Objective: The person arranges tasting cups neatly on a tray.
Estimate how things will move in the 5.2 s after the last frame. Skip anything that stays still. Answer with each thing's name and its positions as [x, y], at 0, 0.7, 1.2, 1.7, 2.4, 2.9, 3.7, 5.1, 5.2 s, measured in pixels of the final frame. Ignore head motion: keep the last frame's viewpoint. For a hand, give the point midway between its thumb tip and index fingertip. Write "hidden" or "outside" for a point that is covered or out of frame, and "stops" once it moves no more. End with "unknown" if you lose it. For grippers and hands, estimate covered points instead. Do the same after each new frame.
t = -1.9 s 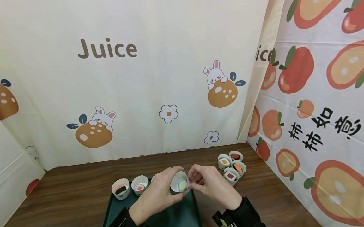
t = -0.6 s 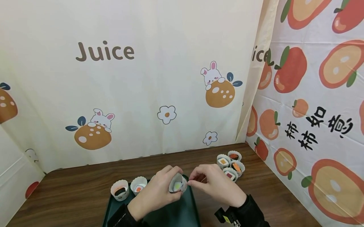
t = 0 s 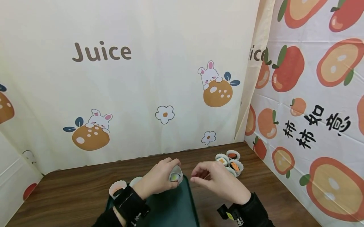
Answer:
left hand: [180, 178] [182, 181] [180, 181] [180, 182] [183, 182] [186, 176] [162, 176] [133, 193] [133, 193]
right hand: [191, 181] [192, 181] [192, 182] [192, 182] [192, 182] [192, 181] [192, 181] [211, 168] [213, 167]

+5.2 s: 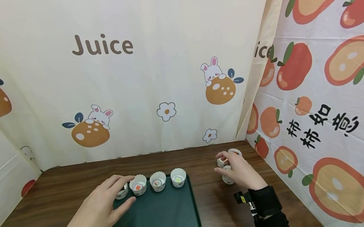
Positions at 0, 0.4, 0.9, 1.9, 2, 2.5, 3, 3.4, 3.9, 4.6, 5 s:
paper cup with red-centered square sushi: [227, 176] [227, 176] [227, 175] [227, 174] [227, 174] [222, 176] [221, 177] [219, 179] [219, 178] [213, 175] [207, 176]
left hand: [134, 191] [134, 191] [135, 191] [136, 190] [136, 191] [136, 191] [136, 191] [137, 191] [138, 192] [144, 194] [150, 193]
right hand: [215, 165] [224, 167] [226, 172] [226, 173] [226, 174] [220, 177] [218, 178] [218, 182] [216, 180] [209, 175] [206, 175]

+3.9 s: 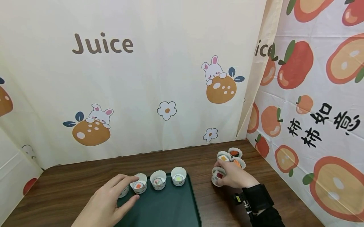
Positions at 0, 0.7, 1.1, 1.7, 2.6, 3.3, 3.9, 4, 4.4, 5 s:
paper cup with red-centered square sushi: [219, 177] [214, 173] [210, 173] [205, 174] [195, 182] [188, 184] [179, 183] [176, 183] [172, 186] [167, 193]
left hand: [138, 190] [144, 193] [151, 192] [165, 189] [178, 186] [181, 188] [179, 186] [180, 186] [181, 186] [177, 195]
right hand: [217, 179] [210, 174] [206, 174] [201, 175] [190, 183] [182, 186] [183, 184] [183, 184] [183, 189] [180, 195]

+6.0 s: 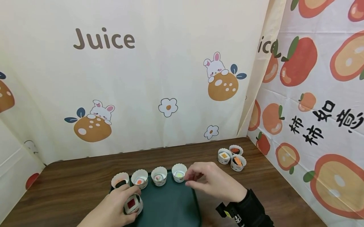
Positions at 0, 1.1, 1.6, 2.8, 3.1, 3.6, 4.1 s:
paper cup with red-centered square sushi: [133, 205] [120, 208] [118, 209] [108, 217] stops
left hand: [139, 207] [126, 213] [126, 214] [130, 198] [128, 192] [129, 193] [131, 195]
right hand: [185, 185] [189, 182] [188, 183] [236, 160] [239, 162] [238, 164] [238, 167]

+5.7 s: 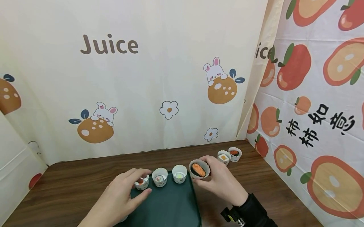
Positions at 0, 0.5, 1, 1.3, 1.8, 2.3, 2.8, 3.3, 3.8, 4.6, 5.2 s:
paper cup with orange-topped sushi: [199, 170] [185, 176] [176, 182] [174, 183] [168, 186] [163, 186] [160, 189] [156, 194] [150, 195] [144, 199] [143, 201]
left hand: [151, 184] [157, 183] [165, 183] [166, 182] [166, 185] [167, 185] [166, 189] [164, 194] [156, 197] [150, 202] [148, 205]
right hand: [196, 173] [182, 180] [172, 186] [170, 187] [166, 191] [167, 190] [167, 195] [168, 200] [171, 196] [181, 186] [185, 182]

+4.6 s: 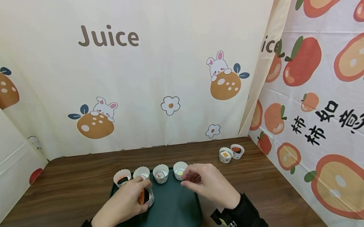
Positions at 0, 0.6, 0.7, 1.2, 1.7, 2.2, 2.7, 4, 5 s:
paper cup with yellow-centered square sushi: [225, 155] [225, 155] [225, 155] [225, 155] [225, 155] [225, 155] [225, 155] [219, 157] [217, 158]
left hand: [151, 200] [149, 202] [148, 202] [147, 202] [148, 200] [149, 193] [150, 183] stops
right hand: [182, 185] [186, 180] [187, 180] [189, 178] [191, 176] [197, 171] [215, 157] [219, 157] [215, 159]

